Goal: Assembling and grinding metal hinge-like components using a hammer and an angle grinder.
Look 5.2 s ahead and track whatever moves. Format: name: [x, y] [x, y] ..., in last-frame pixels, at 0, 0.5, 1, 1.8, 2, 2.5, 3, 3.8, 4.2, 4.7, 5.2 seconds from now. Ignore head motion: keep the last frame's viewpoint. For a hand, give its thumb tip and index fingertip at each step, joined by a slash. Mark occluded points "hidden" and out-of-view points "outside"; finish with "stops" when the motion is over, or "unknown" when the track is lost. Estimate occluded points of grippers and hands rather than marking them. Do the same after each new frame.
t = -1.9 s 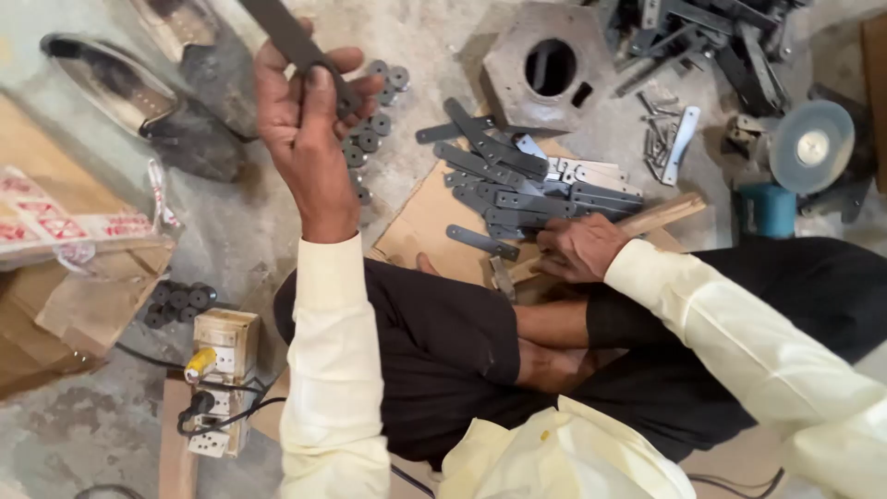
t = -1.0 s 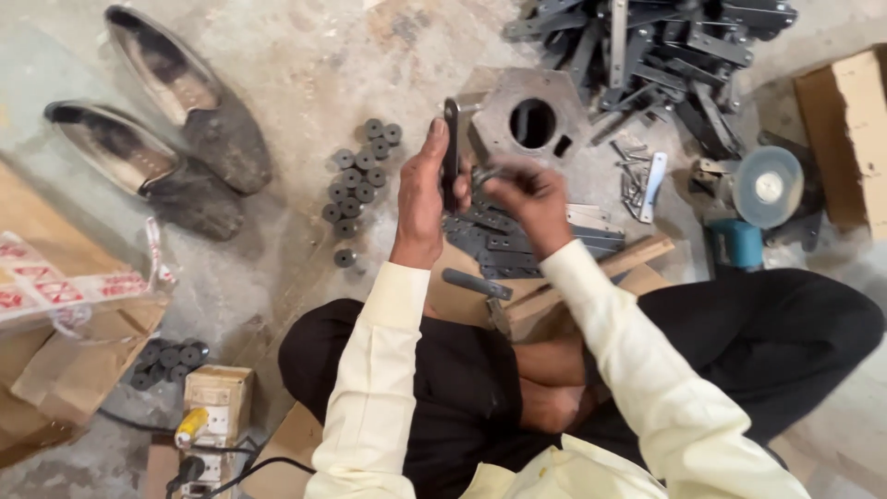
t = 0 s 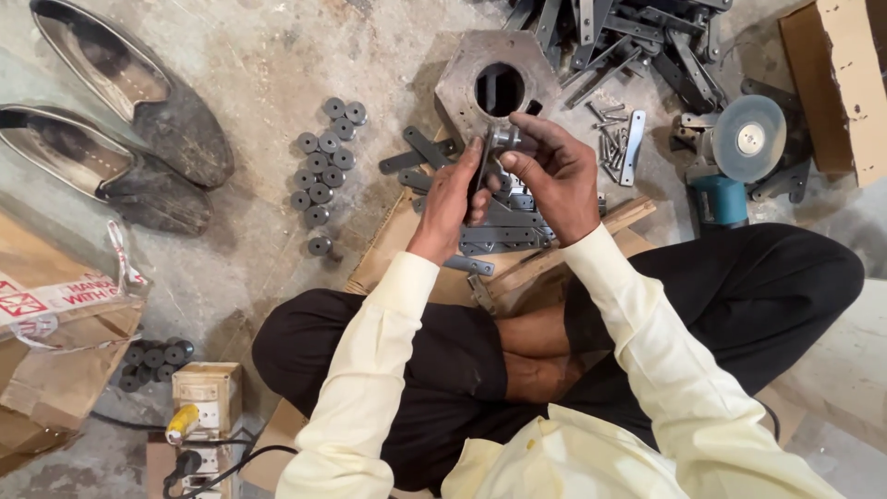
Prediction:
round metal roller: [507, 137] [494, 131] [493, 131] [488, 131] hidden hidden hidden hidden hidden hidden hidden
shiny metal strip with holes: hidden hidden hidden [503, 177] [503, 167] [506, 163] [479, 160] [472, 148] stops
wooden-handled hammer: [560, 254] [560, 254] [560, 254] [560, 254] [560, 254] [560, 254] [560, 254] [580, 218] [606, 121] [568, 132] [582, 218]
left hand: [472, 142]/[488, 189] [472, 163]/[480, 183] [469, 163]/[473, 178] [470, 164]/[476, 180] [470, 163]/[475, 178] [470, 164]/[476, 178] [457, 152]/[457, 153] [476, 159]/[468, 184] [475, 157]/[463, 185] [476, 158]/[464, 185] [461, 151]/[456, 172]
right hand: [509, 159]/[515, 119] [503, 163]/[509, 147] [499, 252]/[492, 237] [511, 175]/[506, 169] [506, 149]/[505, 158] [502, 146]/[503, 156] [489, 142]/[493, 159] [547, 260]/[530, 240] [583, 144]/[594, 115] [542, 138]/[555, 123] [540, 232]/[533, 204]

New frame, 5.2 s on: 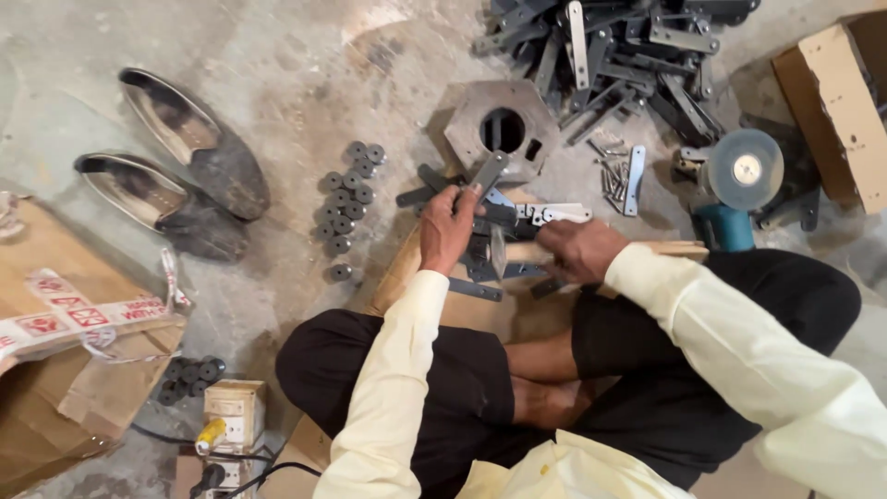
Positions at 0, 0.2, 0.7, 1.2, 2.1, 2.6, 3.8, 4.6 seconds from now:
wooden-handled hammer: [589, 251] [578, 265] [572, 275] stops
teal angle grinder: [728, 212] [728, 212] [710, 222] [726, 207] [727, 126] [636, 149] [606, 172] [610, 168]
right hand: [548, 264]/[541, 237] [553, 273]/[553, 246] [761, 266]/[780, 263] [769, 213]/[701, 223] [739, 127]/[727, 123] [621, 190]/[660, 141] [595, 209]/[625, 162] [592, 203]/[619, 156]

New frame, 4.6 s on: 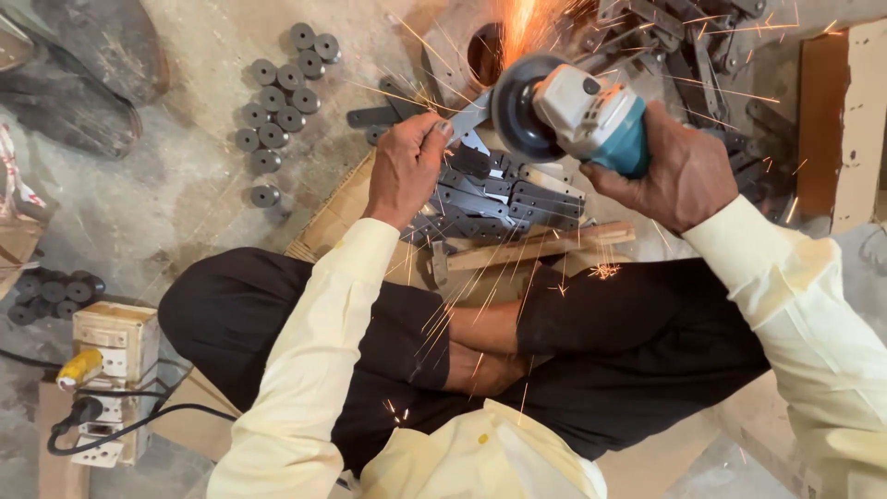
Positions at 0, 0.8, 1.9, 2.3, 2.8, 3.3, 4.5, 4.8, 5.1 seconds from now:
shiny metal strip with holes: [466, 119] [464, 118] [462, 118] [465, 117] [467, 108] [468, 102] [468, 106] [465, 109] [466, 100]
teal angle grinder: [614, 133] [606, 146] [605, 142] [610, 137] [767, 170] [694, 219] [702, 204] stops
right hand: [585, 174]/[631, 122] [585, 186]/[632, 130] [588, 185]/[631, 133] [594, 182]/[628, 125] [778, 175]/[763, 173] [730, 217]/[671, 214] [552, 249]/[541, 221] [524, 242]/[512, 230] [516, 242]/[519, 233]

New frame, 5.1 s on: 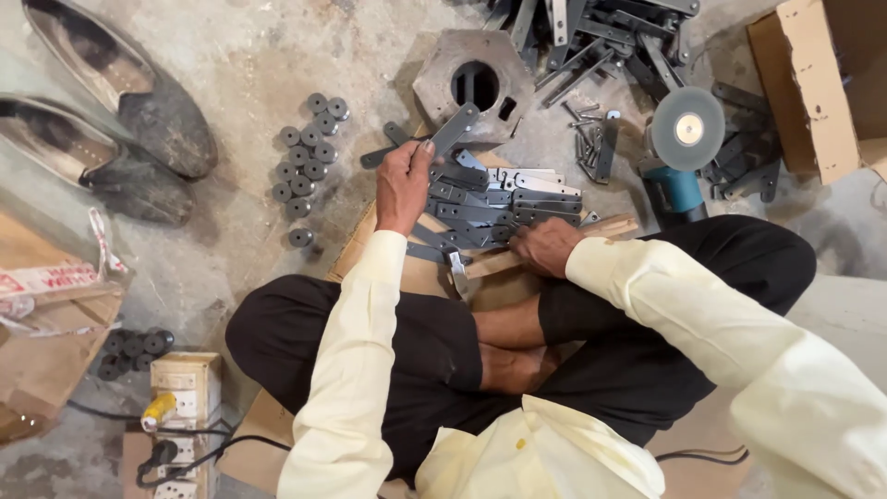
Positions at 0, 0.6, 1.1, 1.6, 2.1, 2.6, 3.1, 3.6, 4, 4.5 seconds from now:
wooden-handled hammer: [547, 249] [569, 167] [555, 149] [591, 115] [587, 141] [563, 130] [589, 153] [560, 140] [580, 138] [558, 158]
right hand: [524, 252]/[526, 244] [559, 205]/[570, 157] [549, 166]/[570, 153] [576, 131]/[579, 117] [568, 163]/[567, 140] [557, 153]/[579, 140] [563, 164]/[565, 145] [551, 162]/[574, 142] [564, 156]/[571, 134] [540, 173]/[562, 161]

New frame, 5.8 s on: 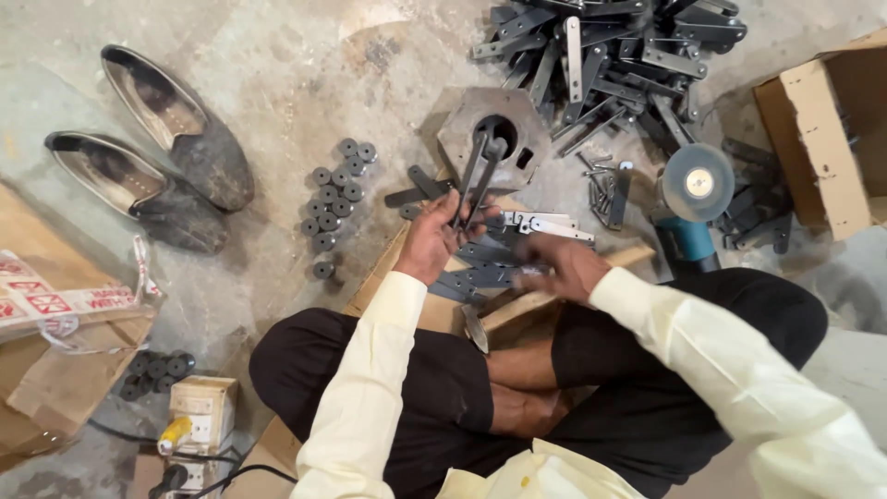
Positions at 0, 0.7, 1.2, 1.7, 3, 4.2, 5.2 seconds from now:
gray metal strip with pin: hidden [439, 278] [436, 268] [462, 219] hidden [474, 178] [465, 177]
left hand: [449, 189]/[460, 214] [398, 164]/[410, 157] [424, 162]/[429, 160] [437, 164]/[440, 165] [473, 239]/[485, 219] [475, 193]/[484, 200] [471, 191]/[479, 198]
right hand: [523, 283]/[527, 255] [642, 32]/[624, 59] [453, 281]/[448, 257] [515, 240]/[515, 227] [486, 257]/[484, 245] [518, 146]/[523, 128] [492, 173]/[500, 141]

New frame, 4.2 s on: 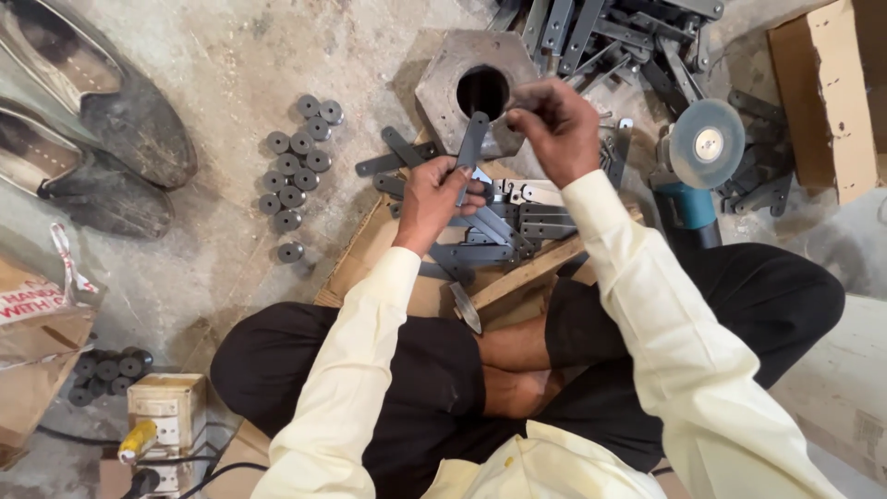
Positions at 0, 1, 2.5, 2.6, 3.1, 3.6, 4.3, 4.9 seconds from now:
wooden-handled hammer: [550, 261] [550, 261] [588, 141] [596, 164] [606, 136] [593, 163] [590, 182] [508, 246]
gray metal strip with pin: [468, 152] [458, 150] [469, 144] [468, 146] [464, 143] [464, 150] [462, 153] [293, 103]
left hand: [466, 166]/[475, 173] [460, 163]/[470, 170] [463, 157]/[471, 176] [460, 156]/[469, 176] [457, 157]/[466, 176] [458, 157]/[465, 177] [457, 157]/[467, 177] [380, 115]/[383, 83]
right hand: [515, 113]/[521, 92] [487, 144]/[497, 108] [560, 136]/[567, 99] [549, 145]/[547, 106] [570, 127]/[578, 85] [543, 143]/[546, 107] [541, 157]/[545, 119] [450, 269]/[438, 248]

